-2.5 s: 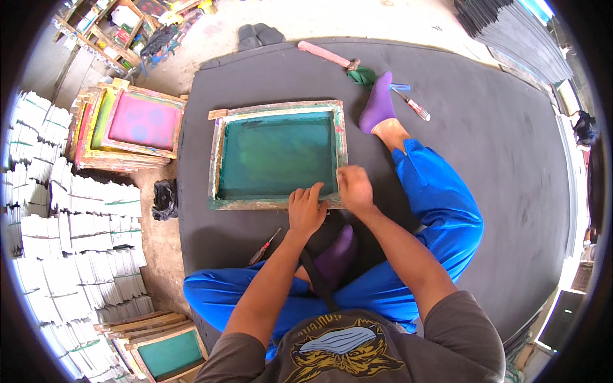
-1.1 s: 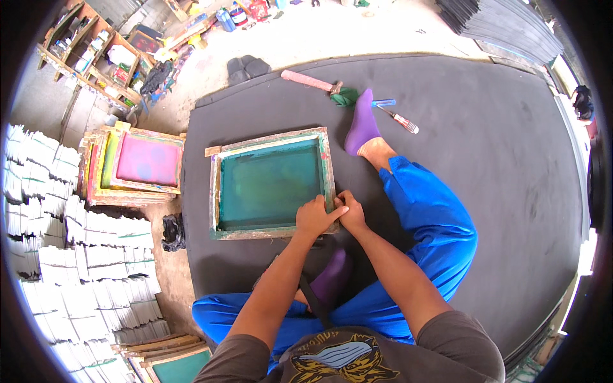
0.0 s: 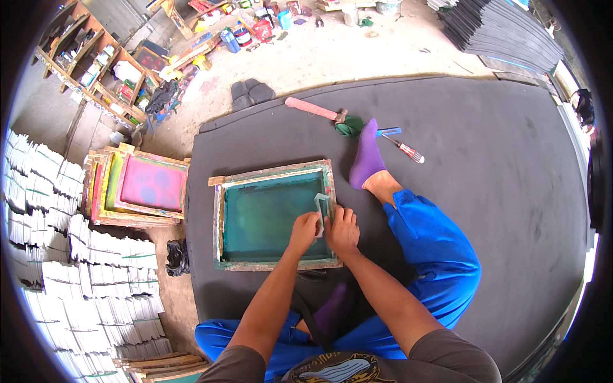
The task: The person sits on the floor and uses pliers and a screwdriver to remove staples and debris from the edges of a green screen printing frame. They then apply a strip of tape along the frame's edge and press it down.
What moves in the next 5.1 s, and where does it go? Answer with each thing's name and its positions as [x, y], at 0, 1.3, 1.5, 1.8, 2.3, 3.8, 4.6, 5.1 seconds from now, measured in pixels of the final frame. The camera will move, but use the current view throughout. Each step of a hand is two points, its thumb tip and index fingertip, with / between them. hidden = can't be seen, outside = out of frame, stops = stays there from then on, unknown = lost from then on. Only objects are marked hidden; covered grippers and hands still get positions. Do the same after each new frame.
long green-stained tape strip: [321, 206] [322, 234] [323, 231] [320, 224] [299, 219] [262, 223] [239, 244] [266, 236]
left hand: [317, 212]/[318, 225] [333, 194]/[324, 206] [330, 193]/[326, 205] [326, 188]/[324, 197] [278, 177]/[284, 187] [230, 175]/[236, 188] [204, 191]/[213, 200] [246, 191]/[242, 201]
right hand: [327, 220]/[336, 206] [327, 221]/[337, 195] [329, 224]/[337, 193] [326, 217]/[337, 192] [327, 212]/[338, 190] [328, 213]/[339, 191] [327, 213]/[334, 191] [271, 186]/[267, 175]

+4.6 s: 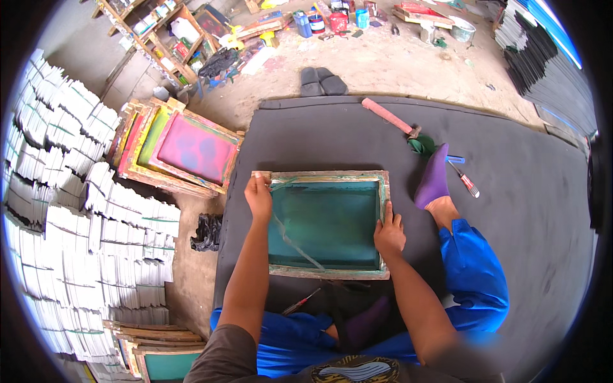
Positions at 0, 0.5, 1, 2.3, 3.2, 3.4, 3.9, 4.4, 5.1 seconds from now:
long green-stained tape strip: [285, 236] [311, 232] [304, 235] [302, 230] [293, 231] [288, 231] [254, 251] [319, 267] [282, 257]
left hand: [261, 171]/[267, 183] [301, 181]/[293, 190] [302, 185]/[296, 189] [283, 178]/[286, 182] [273, 181]/[270, 185] [266, 178]/[265, 185] [236, 212]/[244, 221] [323, 269]/[315, 261] [283, 257]/[281, 264]
right hand: [378, 223]/[391, 203] [330, 182]/[328, 170] [311, 180]/[311, 179] [313, 183]/[316, 176] [315, 183]/[317, 175] [313, 184]/[315, 177] [320, 258]/[323, 248] [320, 270]/[321, 265] [340, 275]/[338, 265]

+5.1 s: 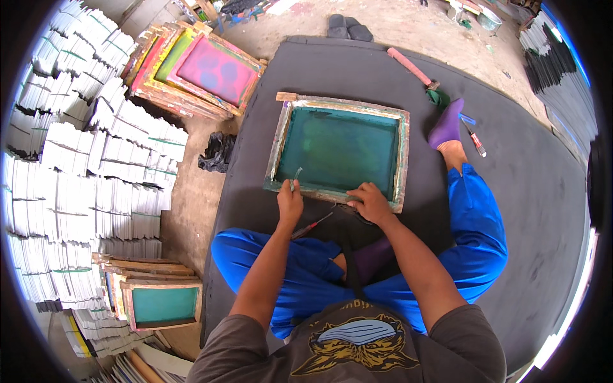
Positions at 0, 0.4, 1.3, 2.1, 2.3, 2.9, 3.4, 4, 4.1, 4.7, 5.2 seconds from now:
long green-stained tape strip: [295, 179] [297, 182] [226, 179] [271, 179] [266, 172] [254, 146] [233, 146] [216, 145] [217, 148] hidden hidden
left hand: [296, 178]/[293, 187] [303, 177]/[306, 185] [235, 175]/[238, 182] [249, 164]/[284, 166] [251, 159]/[277, 163] [213, 156]/[216, 162] [212, 163]/[213, 166] [216, 163]/[201, 168] [213, 164]/[194, 171] [308, 184]/[306, 178] [331, 205]/[329, 192]
right hand: [351, 204]/[349, 193] [337, 206]/[343, 192] [341, 206]/[348, 192] [272, 186]/[266, 169] [274, 170]/[264, 164] [256, 140]/[257, 136] [241, 153]/[240, 153] [225, 152]/[222, 144] [241, 154]/[240, 147] [353, 200]/[356, 196] [380, 177]/[387, 169]

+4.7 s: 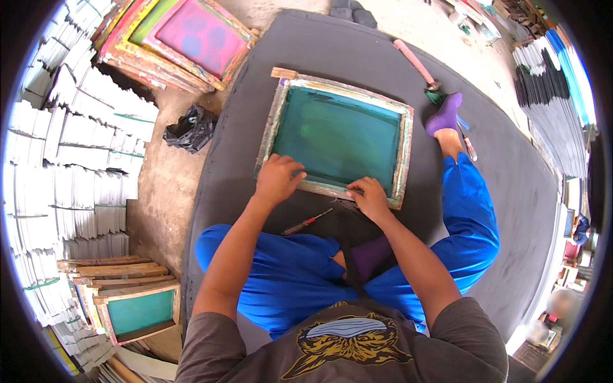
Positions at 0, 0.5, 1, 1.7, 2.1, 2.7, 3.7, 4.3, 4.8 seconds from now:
wooden screen printing frame with green mesh: [338, 140] [336, 140] [344, 149] stops
left hand: [302, 174]/[300, 167] [325, 198]/[324, 184] [348, 208]/[345, 196] [309, 160]/[293, 137] stops
right hand: [348, 193]/[351, 188] [376, 171]/[384, 163] [400, 152]/[407, 141] [329, 102]/[330, 102] [325, 102]/[330, 100] [312, 104]/[314, 101] [315, 102]/[316, 98] [315, 102]/[317, 101] [368, 112]/[371, 106]

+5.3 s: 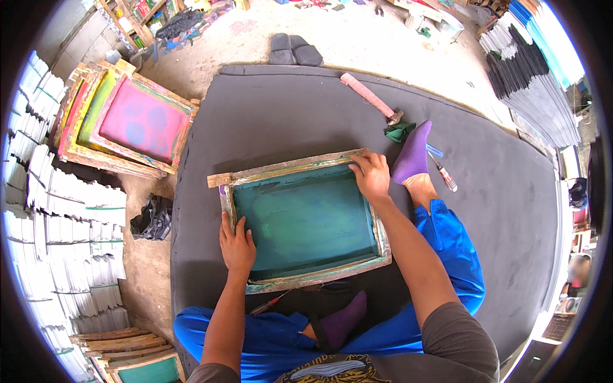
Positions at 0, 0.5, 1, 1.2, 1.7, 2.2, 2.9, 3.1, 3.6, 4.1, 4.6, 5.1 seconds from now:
wooden screen printing frame with green mesh: [304, 220] [304, 221] [303, 222] [303, 222] [303, 222] [309, 228] stops
left hand: [247, 232]/[241, 219] [248, 234]/[241, 220] [248, 233]/[241, 219] [248, 233]/[241, 220] [249, 234]/[242, 220] [253, 234]/[247, 220] [306, 183]/[299, 165] [308, 182]/[301, 166] [314, 183]/[311, 166] [312, 181]/[314, 168] stops
right hand: [351, 167]/[353, 159] [324, 166]/[324, 163] [313, 168]/[312, 162] [310, 169]/[310, 164] [305, 167]/[309, 163] [316, 172]/[321, 168] [319, 175]/[323, 171] [325, 180]/[329, 175] [331, 182]/[332, 170] [341, 182]/[344, 178] [352, 172]/[354, 175] [359, 179]/[365, 177]

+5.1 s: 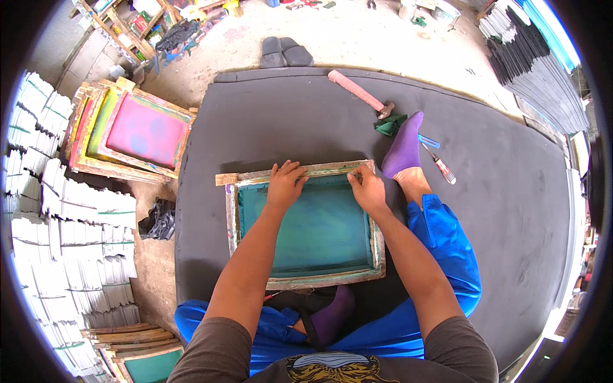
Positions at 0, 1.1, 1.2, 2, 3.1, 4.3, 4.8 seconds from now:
short stained tape strip: hidden hidden hidden [319, 173] [285, 171] [311, 230] [363, 226]
left hand: [303, 177]/[304, 168] [300, 176]/[295, 174] [300, 176]/[295, 173] [277, 172]/[275, 175] [254, 185]/[245, 188] [306, 222]/[313, 223] [345, 244]/[341, 241]
right hand: [352, 175]/[358, 173] [363, 175]/[368, 166] [363, 175]/[368, 166] [363, 174]/[369, 166] [321, 148]/[328, 147] [314, 234]/[312, 222] [375, 192]/[377, 197]

